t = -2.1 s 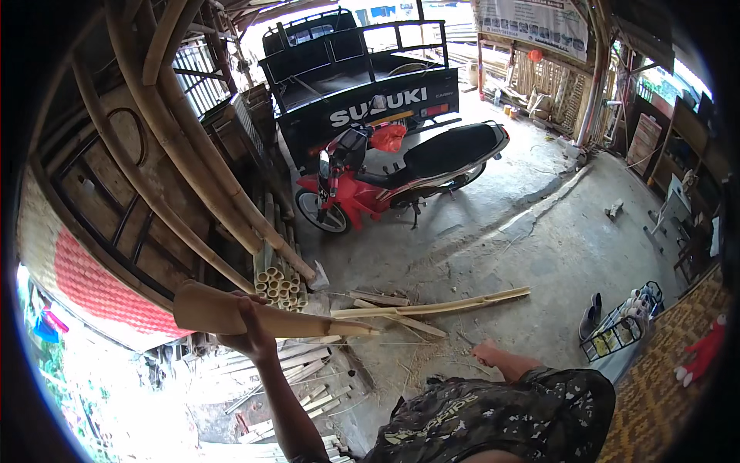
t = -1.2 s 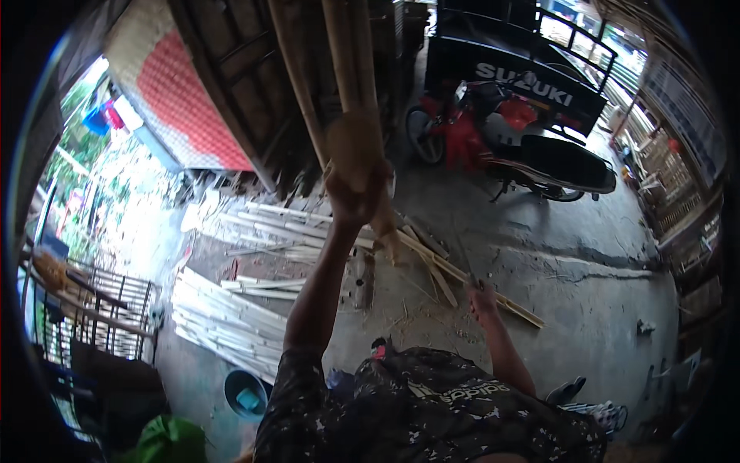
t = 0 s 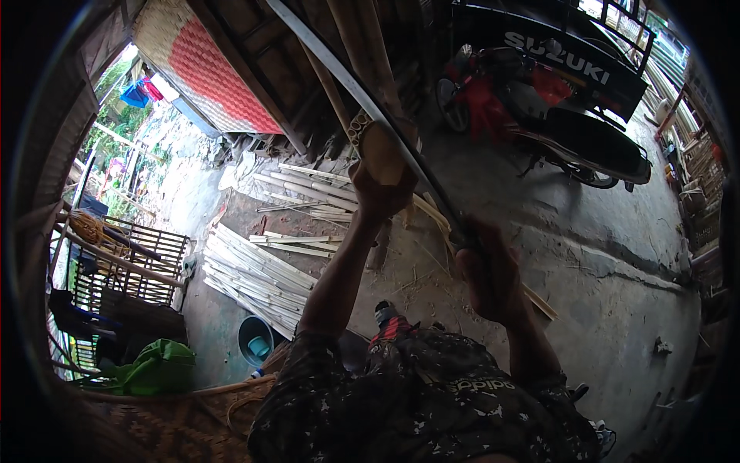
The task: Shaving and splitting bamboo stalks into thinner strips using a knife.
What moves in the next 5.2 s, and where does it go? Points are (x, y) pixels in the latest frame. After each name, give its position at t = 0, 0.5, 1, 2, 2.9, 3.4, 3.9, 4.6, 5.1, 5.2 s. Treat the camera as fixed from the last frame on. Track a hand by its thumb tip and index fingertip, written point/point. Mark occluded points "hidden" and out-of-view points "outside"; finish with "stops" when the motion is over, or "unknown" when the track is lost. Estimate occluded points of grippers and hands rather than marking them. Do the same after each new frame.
long machete knife: (379, 116) (390, 117) (395, 137) (407, 129) (407, 113) (409, 107) (448, 85) (437, 107) (397, 129) (397, 124)
split bamboo length: (386, 166) (392, 164) (387, 163) (399, 160) (399, 147) (402, 145) (434, 132) (424, 102) (376, 90) (377, 84)
left hand: (421, 158)/(398, 135) (414, 164)/(398, 145) (414, 164)/(391, 135) (427, 153)/(411, 136) (428, 134)/(404, 116) (423, 166)/(370, 114) unknown
right hand: (461, 251)/(464, 218) (459, 256)/(456, 225) (458, 251)/(458, 220) (470, 261)/(476, 232) (466, 226)/(470, 201) (458, 217)/(464, 191) (487, 186)/(489, 176) (467, 156)/(470, 155) (411, 151)/(416, 150) (407, 149)/(412, 147)

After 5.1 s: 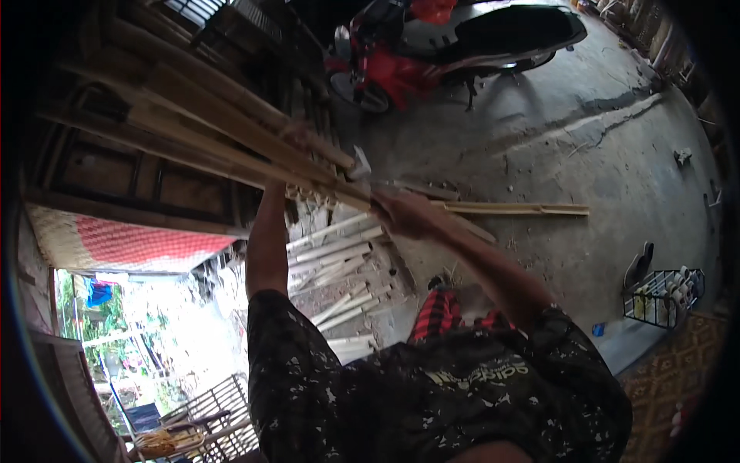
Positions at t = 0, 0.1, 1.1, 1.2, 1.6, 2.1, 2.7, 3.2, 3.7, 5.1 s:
long machete knife: (341, 189) (336, 184) (331, 175) (325, 183) (327, 189) (327, 211) (299, 209) (241, 216) (261, 280) (311, 238)
split bamboo length: (283, 162) (278, 153) (284, 141) (279, 147) (283, 150) (262, 174) (274, 191) (347, 243) (317, 248) (272, 207)
short wooden club: (465, 222) (465, 222) (465, 222) (465, 222) (465, 222) (465, 222) (465, 222) (465, 222) (461, 210) (349, 192)
left hand: (314, 128)/(320, 116) (309, 125)/(315, 113) (305, 123)/(316, 114) (283, 119)/(295, 110) (283, 129)/(294, 120) (285, 182)/(286, 169) (305, 250)/(323, 250) (291, 290)/(295, 282) (276, 309)/(287, 295) (316, 264)/(331, 264)
right hand: (376, 203)/(378, 194) (370, 204)/(371, 194) (355, 196)/(364, 189) (351, 201)/(360, 193) (346, 217)/(358, 212) (340, 232)/(357, 233) (383, 242)/(389, 244) (485, 246)/(488, 236) (480, 237)/(483, 222) (392, 188)/(390, 171)

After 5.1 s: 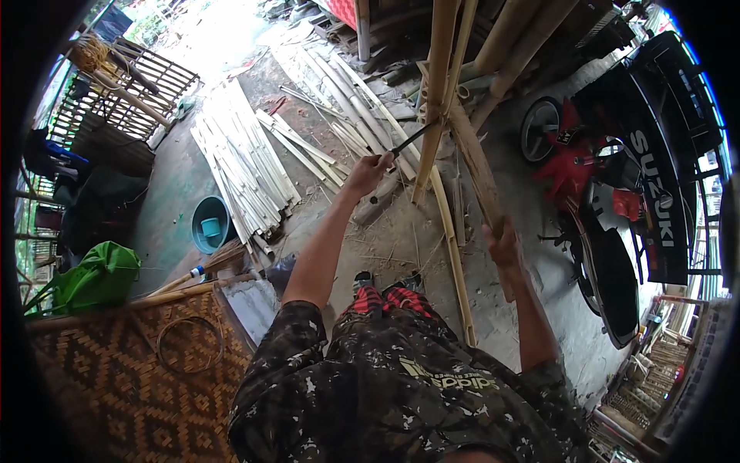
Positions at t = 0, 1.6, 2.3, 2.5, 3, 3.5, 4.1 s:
long machete knife: (414, 137) (419, 165) (391, 155) (384, 156) (416, 162) (419, 165) (433, 170)
split bamboo length: (437, 87) (455, 108) (355, 82) (369, 109) (390, 105) (409, 112) (441, 103)
short wooden club: (480, 174) (488, 175) (453, 227) (436, 235) (453, 237) stops
left hand: (391, 151)/(389, 162) (402, 177)/(390, 188) (389, 171)/(392, 189) (381, 173)/(385, 189) (421, 184)/(423, 195) (420, 110)/(408, 101) (448, 108)/(446, 108)
right hand: (494, 217)/(505, 209) (483, 219)/(492, 220) (455, 258)/(465, 253) (440, 268)/(453, 260) (428, 211)/(434, 196) (418, 203)/(426, 208) (416, 204)/(421, 208)

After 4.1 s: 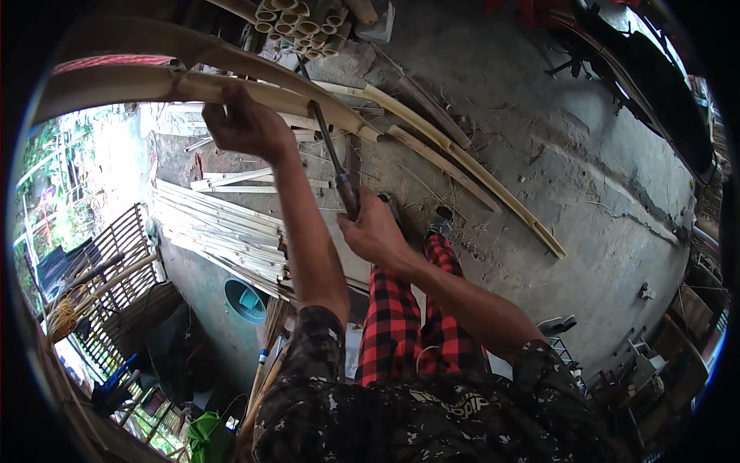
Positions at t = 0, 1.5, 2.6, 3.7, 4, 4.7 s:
long machete knife: (328, 145) (357, 158) (354, 144) (295, 152) (310, 151) (323, 155)
split bamboo length: (220, 81) (223, 96) (251, 69) (323, 117) (301, 101) (314, 105)
short wooden club: (446, 166) (446, 166) (446, 166) (428, 161) (440, 183) (412, 117)
left hand: (222, 84)/(234, 76) (206, 87)/(213, 90) (244, 97)/(237, 90) (300, 215)/(323, 206) (305, 192)/(322, 195) (326, 187)/(333, 198)
right hand: (341, 219)/(356, 207) (371, 203)/(377, 205) (350, 188)/(361, 201) (470, 195)/(474, 178) (457, 216)/(463, 202) (417, 146)/(429, 133)

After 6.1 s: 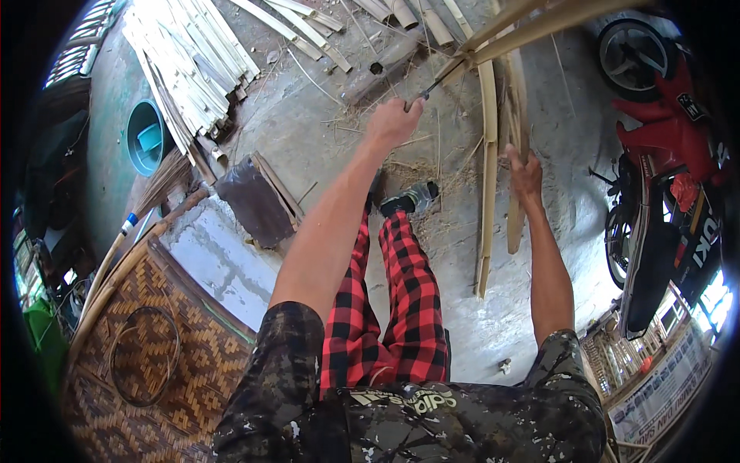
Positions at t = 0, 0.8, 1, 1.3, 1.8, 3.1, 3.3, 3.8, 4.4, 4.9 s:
long machete knife: (439, 80) (439, 76) (443, 88) (447, 113) (445, 133) (393, 125) (381, 151) (408, 194) (446, 198) (394, 175)
split bamboo length: (520, 29) (452, 11) (457, 19) (451, 17) (420, 11) outside outside (209, 18) (224, 46) (250, 2)
narrow bamboo strip: hidden hidden hidden hidden hidden (328, 0) (306, 8) (303, 34) stops
short wooden club: (518, 133) (470, 164) (452, 152) stops
left hand: (419, 98)/(400, 115) (430, 103)/(418, 120) (437, 122)/(428, 131) (442, 156)/(435, 157) outside/(426, 1) outside outside outside outside/(218, 5) (318, 80)/(306, 91)
right hand: (503, 143)/(508, 147) (462, 165)/(471, 165) (434, 122)/(427, 133) (438, 146)/(445, 145) (440, 174)/(445, 175) (399, 154)/(395, 179) (396, 191)/(397, 210) (416, 221)/(418, 235) (446, 218)/(446, 240) (409, 215)/(409, 232)

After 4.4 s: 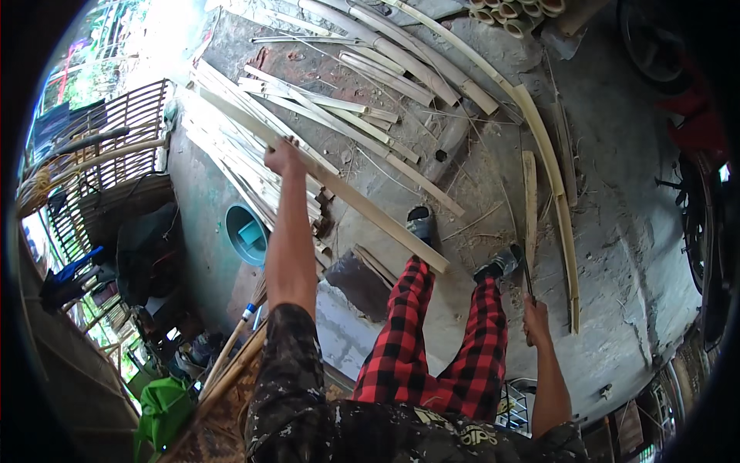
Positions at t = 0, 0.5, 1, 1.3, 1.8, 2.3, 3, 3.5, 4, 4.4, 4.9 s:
long machete knife: (526, 273) (482, 257) (514, 241) (512, 251) (501, 237) (496, 266) (500, 337) (494, 338) (587, 349) hidden hidden
split bamboo length: (306, 166) (275, 88) stops
narrow bamboo strip: (370, 145) (370, 145) (378, 158) (355, 151) (310, 132) (268, 107) hidden hidden hidden hidden hidden
long half-round bamboo length: (560, 199) (560, 199) (560, 199) (560, 199) (560, 199) (560, 199) (558, 225) (552, 251) (556, 187) (504, 53) (491, 4)
left hand: (281, 134)/(286, 137) (399, 175)/(393, 184) (415, 179)/(408, 184) (388, 184)/(394, 184) (319, 128)/(331, 133) (396, 195)/(397, 193) (555, 221)/(562, 211) (563, 234)/(561, 228) (588, 227)/(587, 223) (570, 220)/(571, 210) (536, 178)/(551, 182)
right hand: (527, 292)/(528, 311) (497, 293)/(497, 308) (513, 278)/(511, 293) (509, 281)/(507, 296) (503, 280)/(501, 295) (499, 299)/(493, 311) (486, 353)/(478, 360) (480, 352)/(471, 358) (554, 353)/(549, 360) unknown

